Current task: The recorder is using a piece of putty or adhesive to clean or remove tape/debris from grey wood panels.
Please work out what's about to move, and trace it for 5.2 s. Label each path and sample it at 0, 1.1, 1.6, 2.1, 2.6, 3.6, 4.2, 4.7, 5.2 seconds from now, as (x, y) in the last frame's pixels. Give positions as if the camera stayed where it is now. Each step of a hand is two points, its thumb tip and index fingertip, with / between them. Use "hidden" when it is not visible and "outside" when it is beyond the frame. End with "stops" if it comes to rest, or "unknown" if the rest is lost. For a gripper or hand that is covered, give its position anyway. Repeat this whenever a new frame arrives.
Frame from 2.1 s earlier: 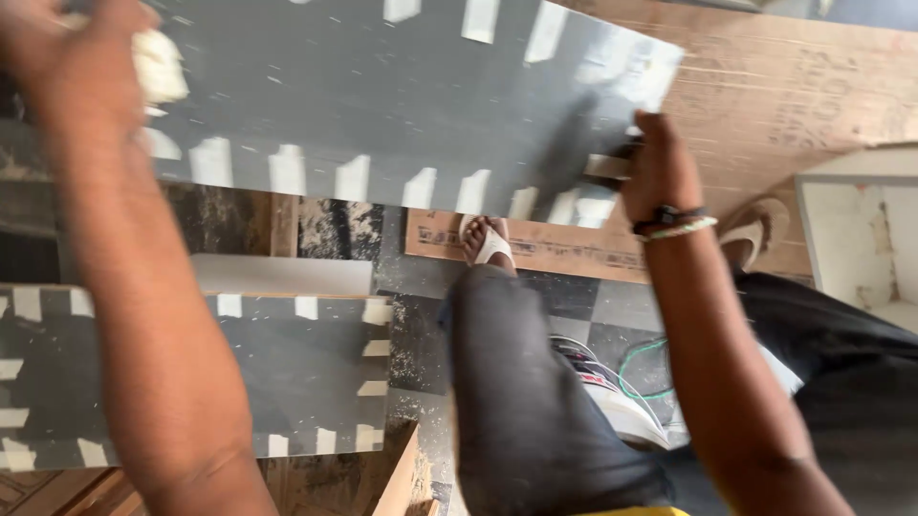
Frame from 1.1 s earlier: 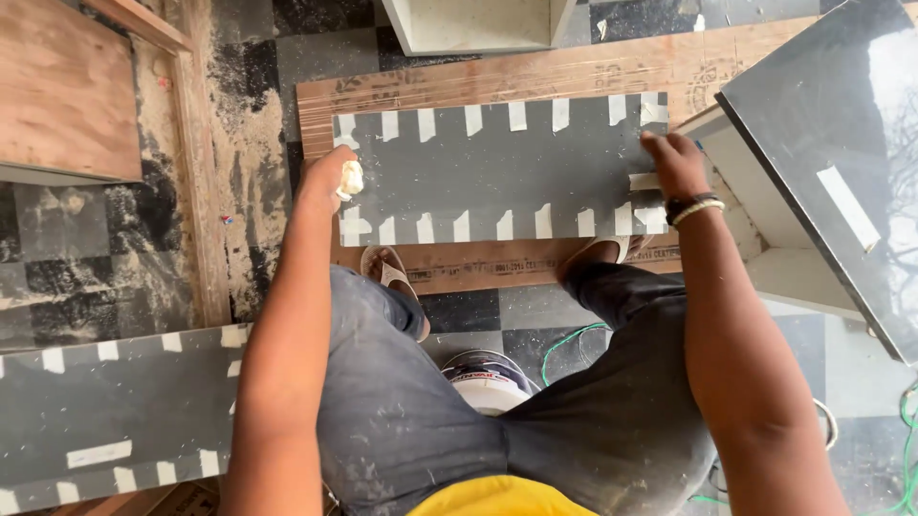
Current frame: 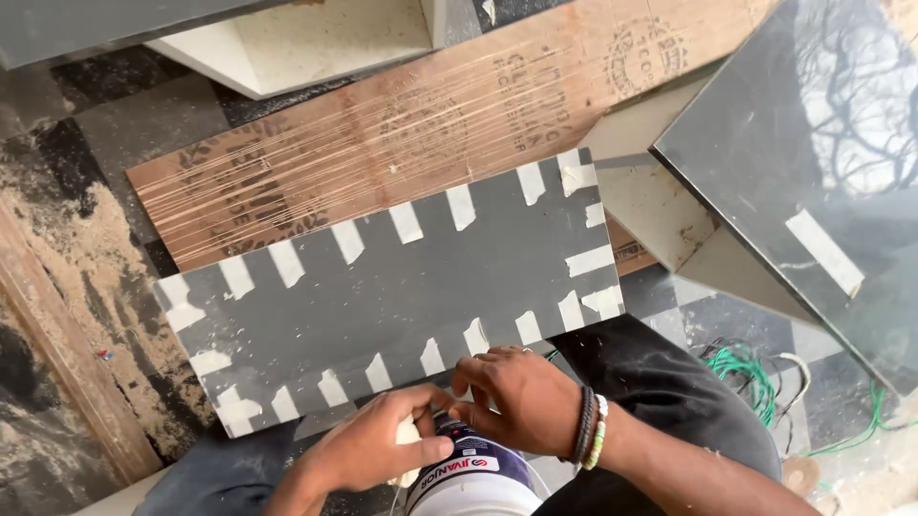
crumpled ball of masking tape: (407, 444) (390, 407) (393, 401) (397, 460) (412, 425) (411, 429) (459, 457) (439, 430) (430, 446)
masking tape strip: (607, 302) (607, 302) (595, 311) (598, 312) (597, 308) (593, 321) (478, 436) hidden hidden
left hand: (444, 448)/(452, 412) (418, 400)/(400, 373) (421, 390)/(402, 365) (375, 425)/(395, 421) (402, 394)/(413, 394) (403, 398)/(412, 395) (478, 472)/(469, 398) (444, 415)/(454, 409) (432, 430)/(446, 423)
right hand: (455, 414)/(463, 396) (602, 314)/(595, 266) (613, 302)/(607, 284) (613, 300)/(615, 291) (609, 296)/(610, 287) (598, 327)/(595, 313) (485, 429)/(476, 412) (577, 307)/(575, 292) (572, 308)/(571, 298)

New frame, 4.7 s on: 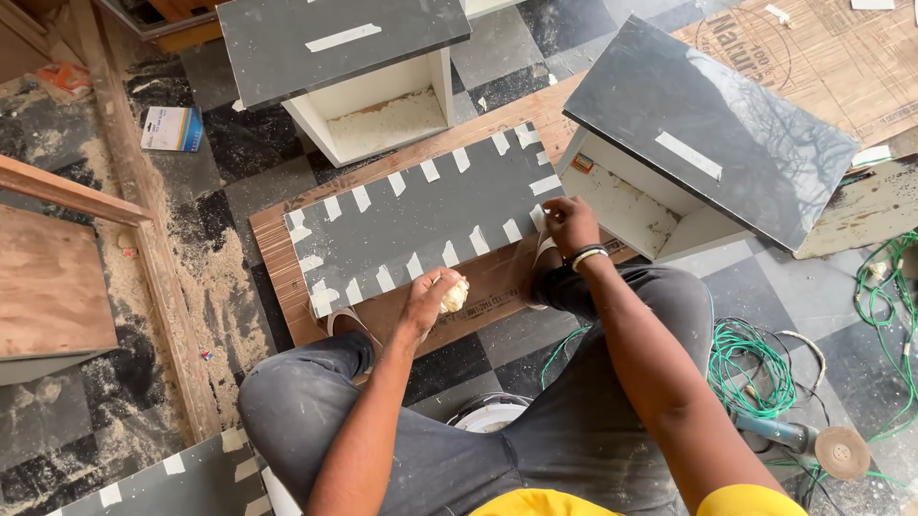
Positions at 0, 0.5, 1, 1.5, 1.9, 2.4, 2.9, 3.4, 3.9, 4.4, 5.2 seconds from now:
crumpled ball of masking tape: (453, 294) (445, 291) (441, 293) (449, 291) (456, 291) (447, 303) (457, 299) (425, 278) (416, 274) (413, 284) (435, 284)
masking tape strip: (538, 218) (539, 219) (539, 216) (543, 220) (546, 242) (507, 299) (477, 292) hidden hidden hidden hidden
masking tape strip: (512, 231) (512, 231) (512, 231) (512, 231) (512, 231) (512, 231) (512, 231) (514, 232) (515, 233) (516, 233) (502, 303)
left hand: (455, 276)/(464, 281) (445, 271)/(457, 277) (441, 272)/(450, 276) (452, 273)/(455, 274) (461, 276)/(461, 271) (451, 292)/(446, 268) (477, 297)/(475, 271) (429, 256)/(432, 261) (411, 250)/(415, 254) (421, 263)/(419, 270) (452, 280)/(435, 263)
right hand: (548, 214)/(545, 205) (545, 215)/(544, 209) (542, 214)/(543, 206) (545, 209)/(550, 211) (549, 246)/(555, 246) (519, 310)/(526, 310) (482, 327)/(479, 321) (492, 248)/(488, 249) (521, 226)/(520, 220) (518, 223)/(520, 221) (513, 308)/(511, 305)

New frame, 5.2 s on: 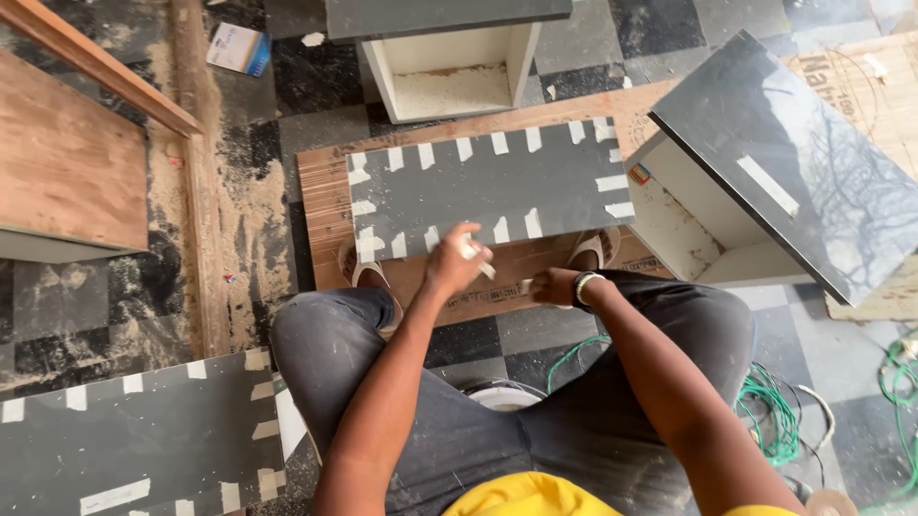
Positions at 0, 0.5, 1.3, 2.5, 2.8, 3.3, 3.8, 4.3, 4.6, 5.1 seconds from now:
crumpled ball of masking tape: (470, 252) (479, 253) (471, 250) (470, 257) (474, 264) (469, 246) (449, 241) (448, 239) (447, 240) (451, 232)
masking tape strip: (532, 224) (532, 224) (531, 221) (528, 252) (519, 266) hidden hidden hidden hidden hidden
left hand: (489, 252)/(475, 232) (502, 256)/(491, 257) (491, 248)/(480, 251) (486, 252)/(476, 251) (486, 264)/(486, 248) (484, 238)/(478, 240) (449, 213)/(446, 235) (447, 216)/(443, 235) (447, 216)/(443, 236) (455, 219)/(448, 235)
right hand: (538, 294)/(536, 291) (542, 216)/(537, 204) (534, 217)/(535, 205) (526, 262)/(537, 262) (521, 291)/(532, 291) (506, 230)/(501, 231) (516, 222)/(517, 216) (517, 216)/(514, 212) (515, 218)/(516, 212) (519, 236)/(527, 237)

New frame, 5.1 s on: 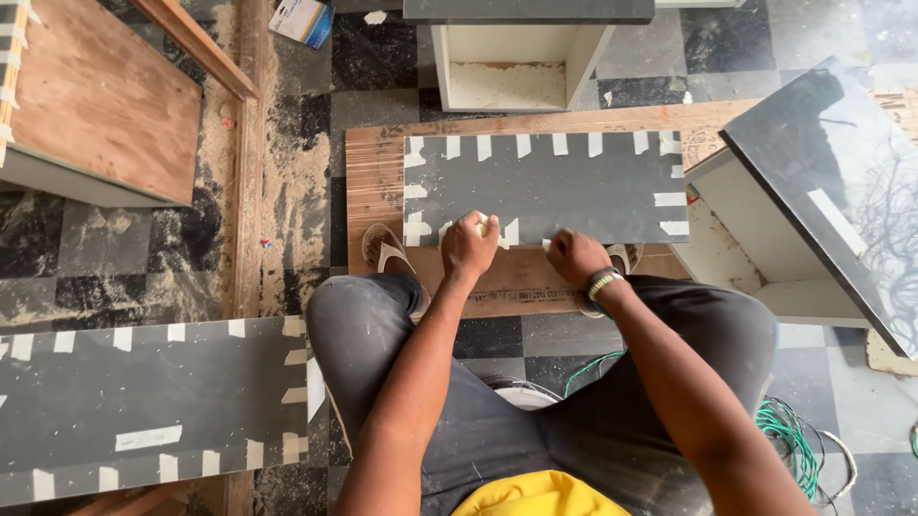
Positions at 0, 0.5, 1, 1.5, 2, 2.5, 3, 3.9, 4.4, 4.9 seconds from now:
crumpled ball of masking tape: (486, 229) (488, 236) (505, 254) (462, 224) (458, 216) (474, 243) (485, 238) (467, 244) (487, 250) (429, 223)
masking tape strip: (546, 244) (541, 305) (522, 259) hidden hidden hidden hidden hidden hidden hidden
masking tape strip: (512, 232) (512, 232) (513, 230) (514, 227) (508, 232) (510, 234) (513, 246) (508, 259) (486, 229) hidden
left hand: (493, 217)/(483, 231) (499, 228)/(492, 221) (516, 244)/(518, 244) (448, 190)/(469, 209) (457, 201)/(465, 192) (476, 237)/(472, 225) (490, 220)/(483, 228) (474, 230)/(472, 196) (497, 240)/(493, 193) (417, 190)/(433, 202)
right hand: (553, 242)/(559, 244) (538, 314)/(537, 302) (528, 237)/(521, 244) (531, 228)/(530, 216) (524, 232)/(529, 224) (527, 230)/(528, 232) (522, 288)/(515, 252) (504, 300)/(504, 283) (519, 219)/(505, 227) (520, 204)/(516, 203)

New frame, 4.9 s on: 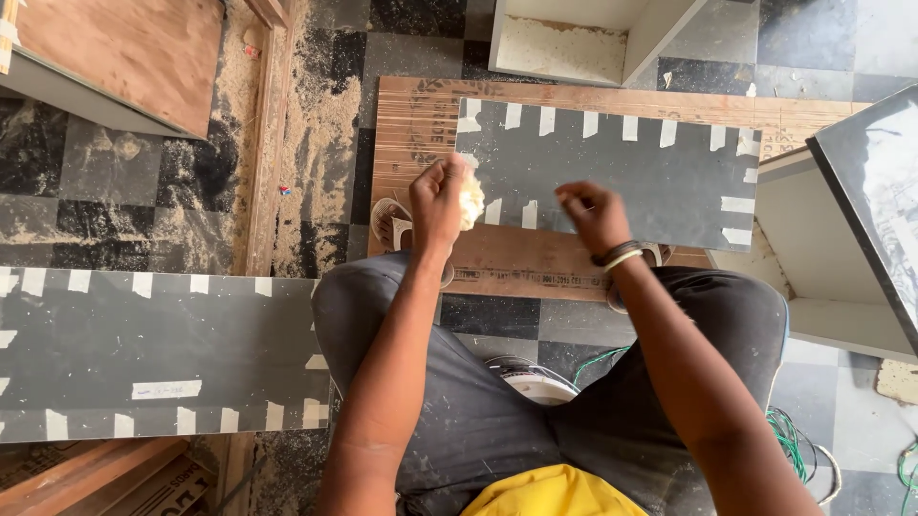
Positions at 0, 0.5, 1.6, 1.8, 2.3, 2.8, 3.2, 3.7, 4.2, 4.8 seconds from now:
crumpled ball of masking tape: (469, 201) (480, 179) (490, 204) (491, 195) (497, 204) (404, 131) (445, 144) (465, 162) stops
masking tape strip: (529, 215) (528, 218) (522, 240) (526, 238) (510, 231) hidden hidden hidden hidden hidden
left hand: (462, 162)/(475, 178) (492, 173)/(472, 145) (481, 165)/(498, 183) (487, 166)/(493, 174) (519, 203)/(508, 189) (395, 106)/(397, 116) (426, 117)/(441, 125) (465, 134)/(469, 143) (467, 142)/(471, 149) (472, 138)/(476, 145)
right hand: (565, 193)/(559, 190) (535, 213)/(535, 210) (528, 241)/(531, 247) (520, 270)/(528, 261) (515, 244)/(509, 231) (577, 175)/(570, 171) (502, 217)/(504, 185) (494, 220)/(506, 194) (510, 196)/(509, 183) (506, 194)/(514, 184)

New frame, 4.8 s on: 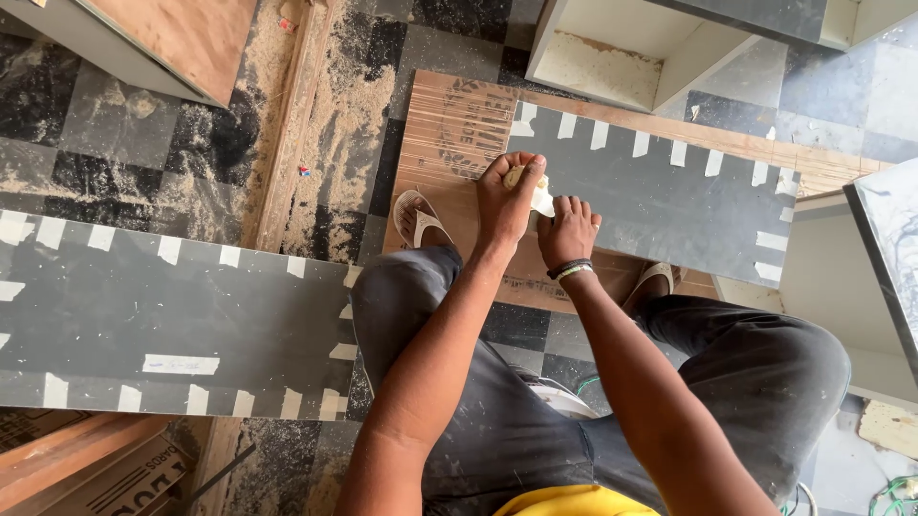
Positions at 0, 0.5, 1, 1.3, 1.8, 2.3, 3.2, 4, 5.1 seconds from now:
crumpled ball of masking tape: (529, 186) (519, 170) (555, 220) (515, 181) (456, 132) (460, 139) (474, 145) (507, 166) (585, 260)
masking tape strip: (544, 222) (525, 258) (568, 223) hidden hidden hidden hidden hidden hidden
masking tape strip: (495, 199) (495, 199) (495, 199) (495, 199) (495, 199) (499, 202) (504, 205) (529, 284) hidden
left hand: (538, 157)/(538, 165) (537, 155)/(516, 137) (571, 239)/(569, 189) (531, 159)/(533, 156) (445, 116)/(418, 113) (470, 119)/(429, 117) (478, 122)/(453, 118) (484, 148)/(486, 146) (610, 259)/(598, 233)
right hand: (545, 215)/(554, 207) (521, 286)/(523, 270) (593, 215)/(574, 219) (595, 177)/(581, 174) (513, 197)/(515, 191) (510, 195)/(514, 190) (510, 211)/(509, 219) (529, 313)/(537, 311) (644, 271)/(652, 236)

